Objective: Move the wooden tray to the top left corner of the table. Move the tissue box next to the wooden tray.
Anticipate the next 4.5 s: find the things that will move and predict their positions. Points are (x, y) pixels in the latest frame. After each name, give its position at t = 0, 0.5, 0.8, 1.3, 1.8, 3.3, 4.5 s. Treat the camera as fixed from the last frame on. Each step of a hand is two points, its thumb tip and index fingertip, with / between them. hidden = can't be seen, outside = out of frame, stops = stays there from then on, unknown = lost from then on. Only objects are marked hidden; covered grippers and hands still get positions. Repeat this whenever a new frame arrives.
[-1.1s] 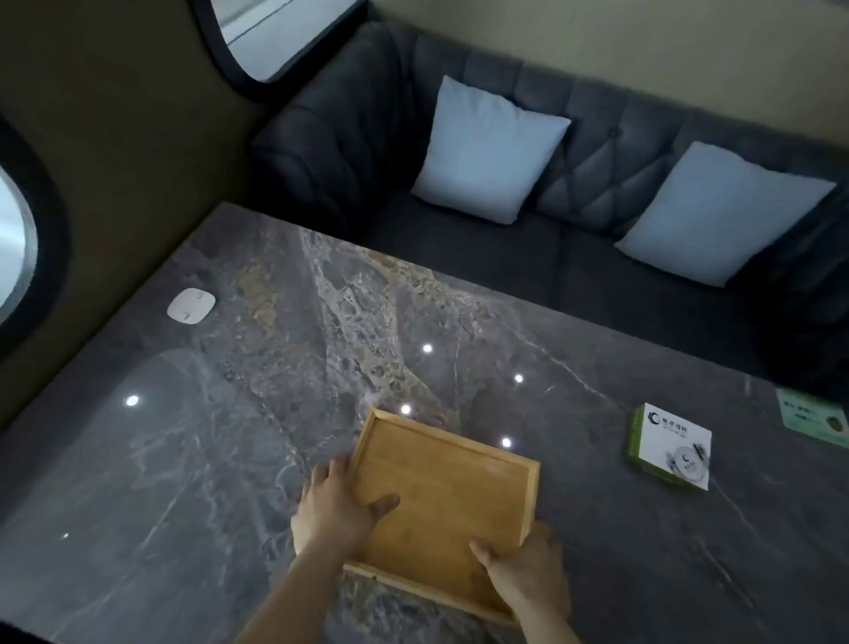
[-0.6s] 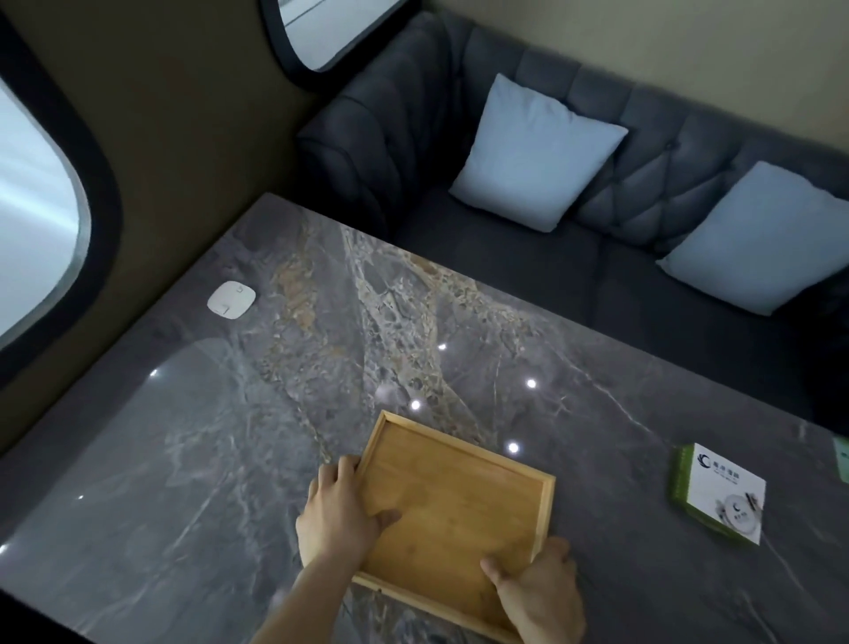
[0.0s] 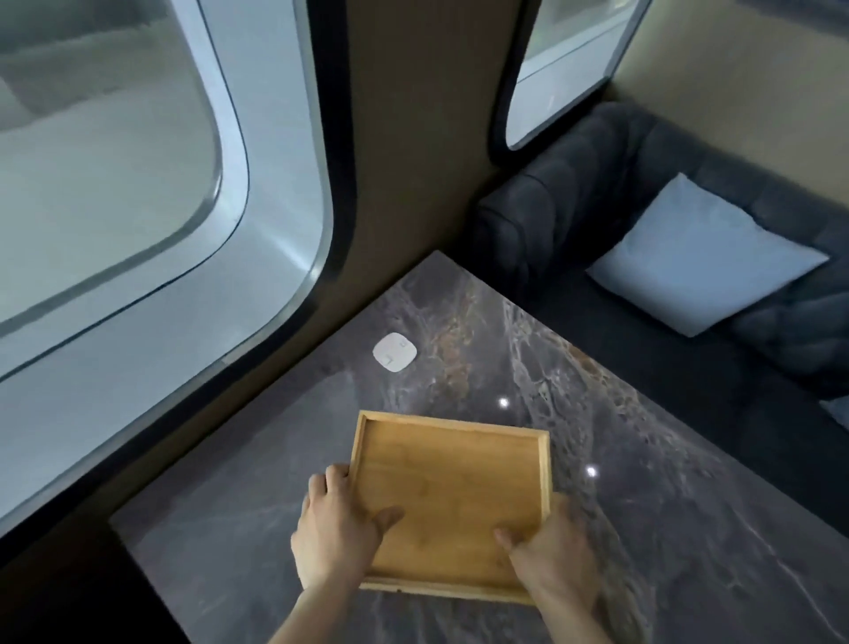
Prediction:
wooden tray: (451, 505) (363, 423) (347, 406) (345, 405) (346, 387) (335, 385) (335, 385)
left hand: (403, 505)/(351, 476) (333, 452)/(269, 450) (318, 435)/(254, 430) (319, 426)/(265, 433) (376, 467)/(344, 402) (565, 562)/(529, 457) outside
right hand: (494, 527)/(550, 506) (412, 389)/(441, 343) (389, 370)/(417, 327) (371, 382)/(405, 327) (386, 435)/(382, 381) (606, 568)/(652, 500) outside

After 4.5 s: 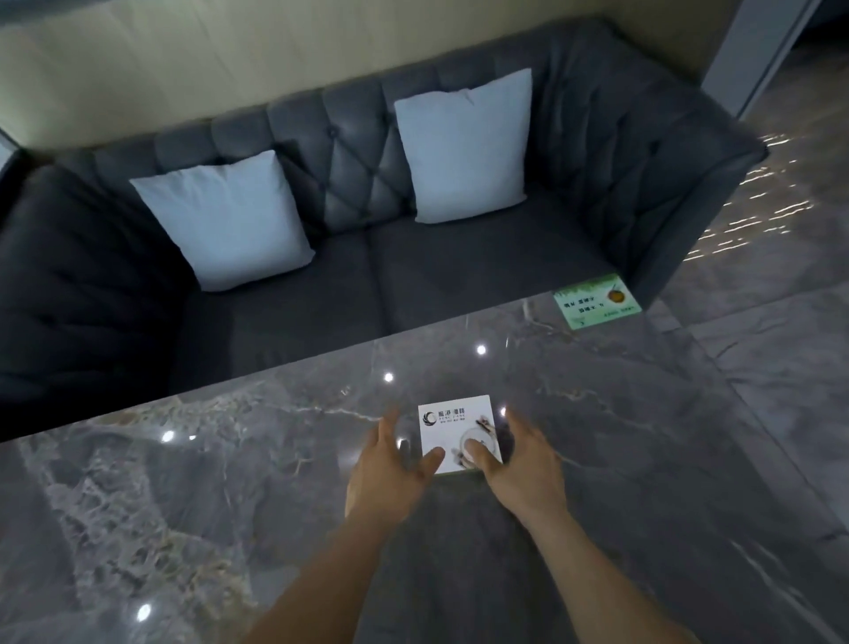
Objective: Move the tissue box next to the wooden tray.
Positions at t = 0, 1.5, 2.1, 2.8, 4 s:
white and green tissue box: (459, 434) (134, 543) outside outside outside
left hand: (441, 449)/(397, 404) (163, 548)/(127, 514) outside outside outside
right hand: (464, 441)/(498, 414) (218, 522)/(232, 484) outside outside outside

